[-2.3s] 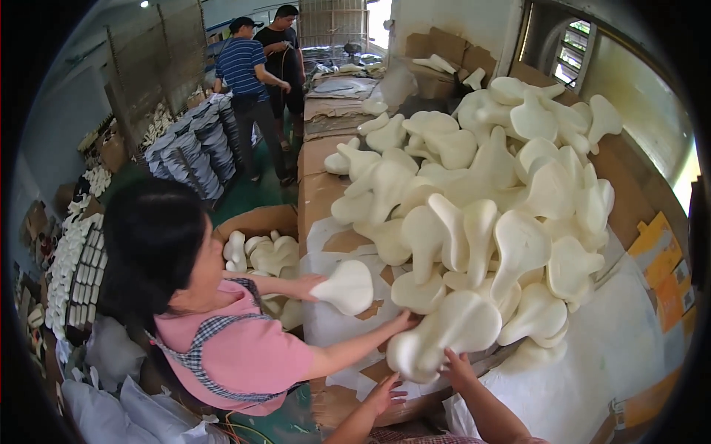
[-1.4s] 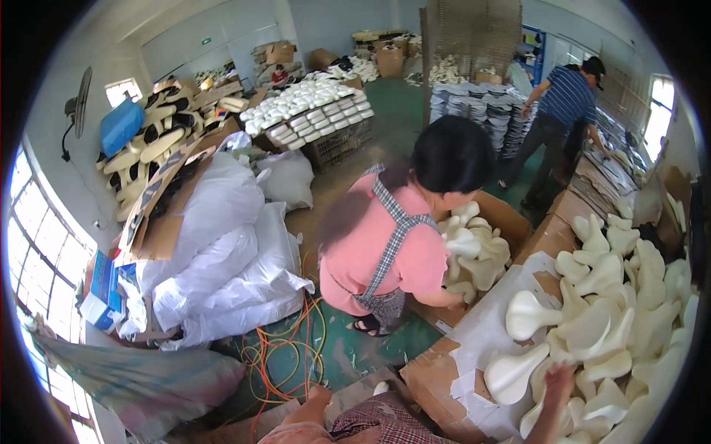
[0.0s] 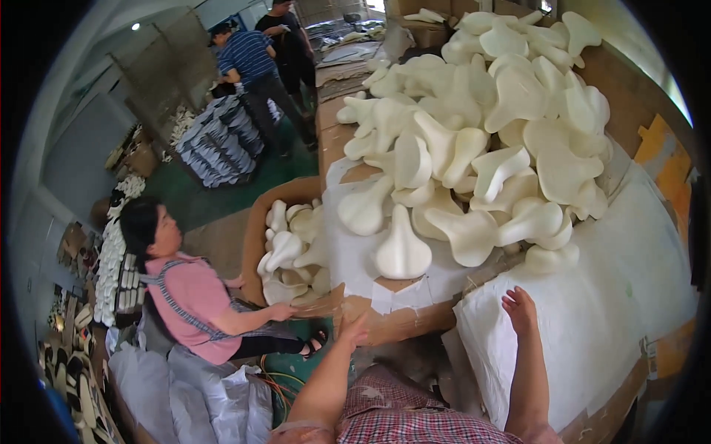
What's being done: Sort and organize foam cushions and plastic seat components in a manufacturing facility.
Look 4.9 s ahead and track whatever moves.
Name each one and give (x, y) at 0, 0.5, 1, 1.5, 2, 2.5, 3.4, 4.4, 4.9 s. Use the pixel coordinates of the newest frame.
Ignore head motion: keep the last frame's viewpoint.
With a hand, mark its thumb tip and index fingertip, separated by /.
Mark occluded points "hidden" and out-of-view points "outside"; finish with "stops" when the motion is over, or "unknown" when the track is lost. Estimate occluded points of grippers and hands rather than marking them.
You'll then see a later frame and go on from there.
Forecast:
white foam saddle cushion: (402, 250) (394, 245) (326, 250) (279, 221) hidden hidden hidden hidden hidden
white foam saddle cushion: (467, 234) (447, 230) (374, 218) (252, 245) hidden hidden hidden hidden hidden
bunch of white foam saddle cushions: hidden hidden hidden hidden (433, 164) (456, 163) (393, 202) hidden hidden
bunch of white foam saddle cushions: hidden hidden hidden hidden hidden hidden (466, 164) (512, 211) (378, 164)
left hand: (365, 315)/(349, 311) (391, 271)/(384, 278) (323, 278)/(314, 287) (269, 250)/(284, 245) (378, 198)/(362, 189) (421, 178)/(398, 165) (280, 236)/(282, 247) (489, 237)/(483, 215) (350, 221)/(343, 209)
right hand: (518, 290)/(513, 287) (480, 240)/(481, 242) (406, 221)/(413, 215) (309, 198)/(317, 189) (507, 152)/(510, 154) (501, 150)/(498, 156) (363, 172)/(364, 161) (559, 246)/(560, 234) (399, 181)/(421, 162)

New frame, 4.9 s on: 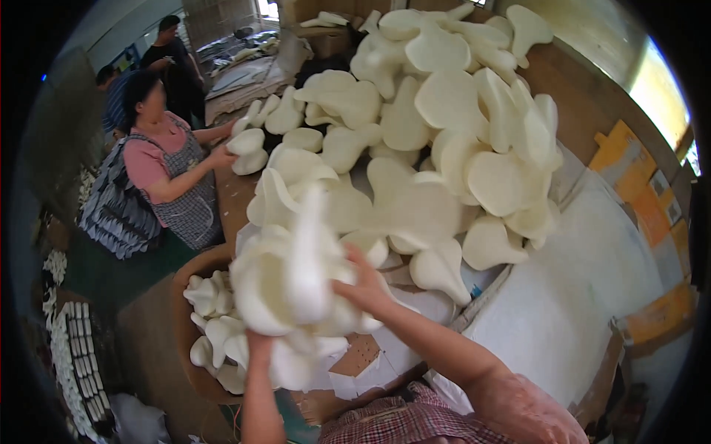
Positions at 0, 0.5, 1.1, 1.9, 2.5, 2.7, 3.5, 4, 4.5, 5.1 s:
bunch of white foam saddle cushions: (298, 277) (276, 348) (266, 366) (218, 333) hidden hidden hidden hidden hidden hidden
bunch of white foam saddle cushions: hidden hidden (313, 248) (313, 248) (360, 242) (347, 241) (249, 277) hidden hidden hidden
bunch of white foam saddle cushions: hidden hidden hidden hidden (296, 180) (296, 180) (296, 180) (309, 200) (241, 261) (216, 321)
left hand: (280, 326)/(267, 310) (229, 360)/(227, 359) (260, 405)/(271, 391) (207, 366)/(217, 363) (299, 246)/(283, 244) (303, 243)/(280, 227) (217, 290)/(211, 285) (270, 224)/(269, 232) (209, 322)/(207, 327) (246, 409)/(260, 406)
right hand: (329, 285)/(349, 244) (445, 262)/(459, 249) (419, 306)/(428, 289) (256, 298)/(255, 286) (437, 249)/(437, 250) (408, 253)/(411, 247) (387, 232)/(389, 234) (365, 225)/(378, 217) (290, 279)/(293, 264) (256, 288)/(256, 271)

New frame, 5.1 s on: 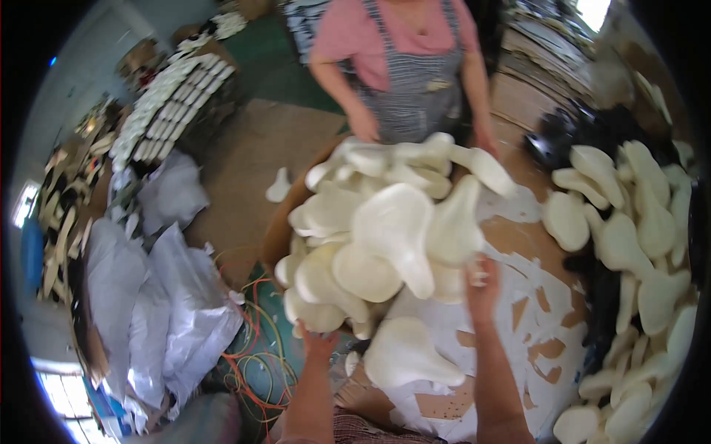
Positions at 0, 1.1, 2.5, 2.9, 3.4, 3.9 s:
bunch of white foam saddle cushions: (383, 244) (340, 258) stops
left hand: (299, 321)/(310, 322) (298, 300)/(298, 297) (273, 382)/(283, 386) (248, 428)/(265, 432) unknown
right hand: (461, 270)/(479, 255) (403, 358)/(412, 337) (419, 381)/(419, 375) (434, 405)/(434, 398) (360, 396)/(360, 391) (310, 392)/(312, 384)

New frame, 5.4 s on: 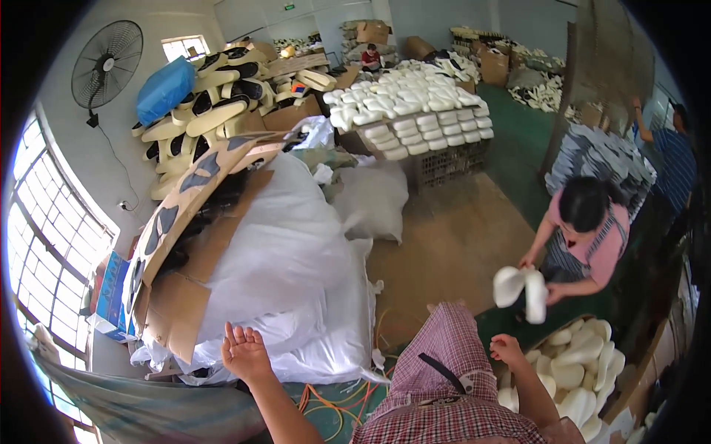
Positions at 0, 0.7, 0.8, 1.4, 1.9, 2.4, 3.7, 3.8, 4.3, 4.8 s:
cardboard sheet with black seat covers: (194, 189) (194, 189) (194, 189) (200, 198) (222, 156) (223, 99) (278, 128) (279, 120) stops
cardboard sheet with black plastic saddle shells: (200, 244) (200, 244) (200, 244) (200, 244) (200, 244) (200, 244) (200, 244) (200, 244) (218, 226) (216, 194)
left hand: (225, 340)/(227, 323) (256, 243)/(259, 243) (257, 222)/(259, 225) (177, 241)/(180, 254) (156, 231)/(153, 233) (165, 101)/(150, 108) (217, 172)/(209, 185) (235, 229)/(234, 244) (206, 347)/(217, 359) (154, 308)/(153, 315)
right hand: (491, 345)/(491, 342) (480, 228)/(479, 228) (478, 208)/(477, 208) (338, 148)/(333, 157) (268, 128)/(259, 135) (257, 86)/(250, 88) (309, 147)/(309, 145) (294, 152)/(292, 156) (268, 159)/(262, 163) (269, 132)/(258, 130)

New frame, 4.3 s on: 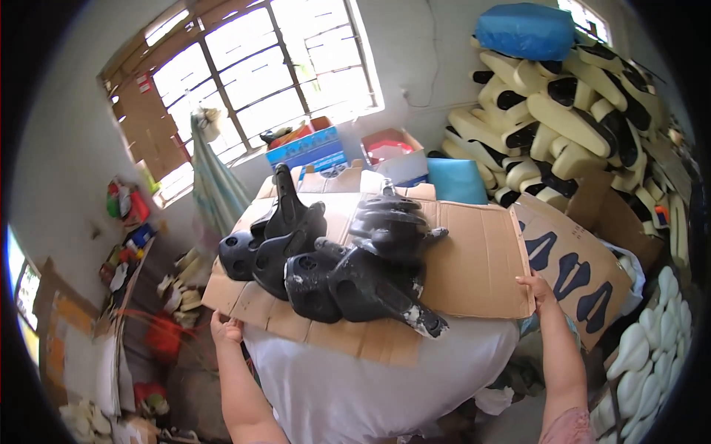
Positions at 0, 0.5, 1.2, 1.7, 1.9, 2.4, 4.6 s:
cardboard sheet with black plastic saddle shells: (361, 266) (354, 259) (431, 305) outside hidden hidden (150, 437)
left hand: (221, 305)/(232, 310) (203, 260)/(207, 256) (264, 157)/(265, 152) (437, 147)/(439, 135) (523, 187)/(528, 182) (634, 230)/(637, 234) unknown
right hand: (522, 278)/(519, 265) (550, 272)/(553, 241) outside/(608, 415) unknown

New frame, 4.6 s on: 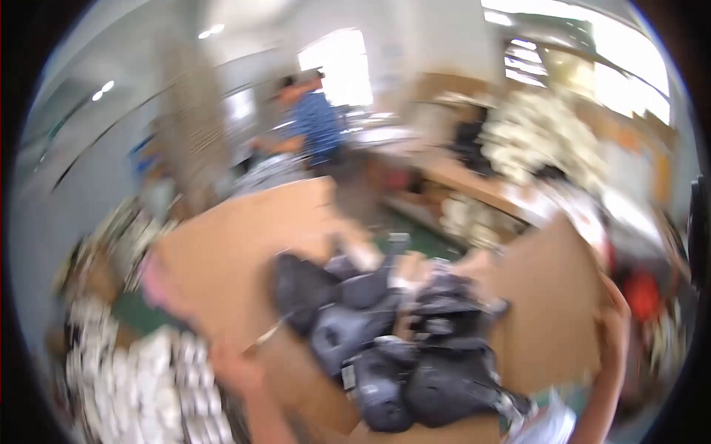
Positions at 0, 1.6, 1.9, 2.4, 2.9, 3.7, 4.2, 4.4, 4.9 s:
cardboard sheet with black plastic saddle shells: (389, 327) (150, 273) (135, 291) (139, 296) (138, 293) (140, 296) (173, 241) (193, 237) (181, 265)
right hand: (596, 312)/(596, 271) (230, 164)/(225, 145) (176, 182)/(167, 171) (169, 184)/(161, 172) (170, 180)/(163, 167) (175, 175)/(165, 164) (201, 181)/(192, 168) (222, 180)/(212, 168) (228, 168)/(219, 158)

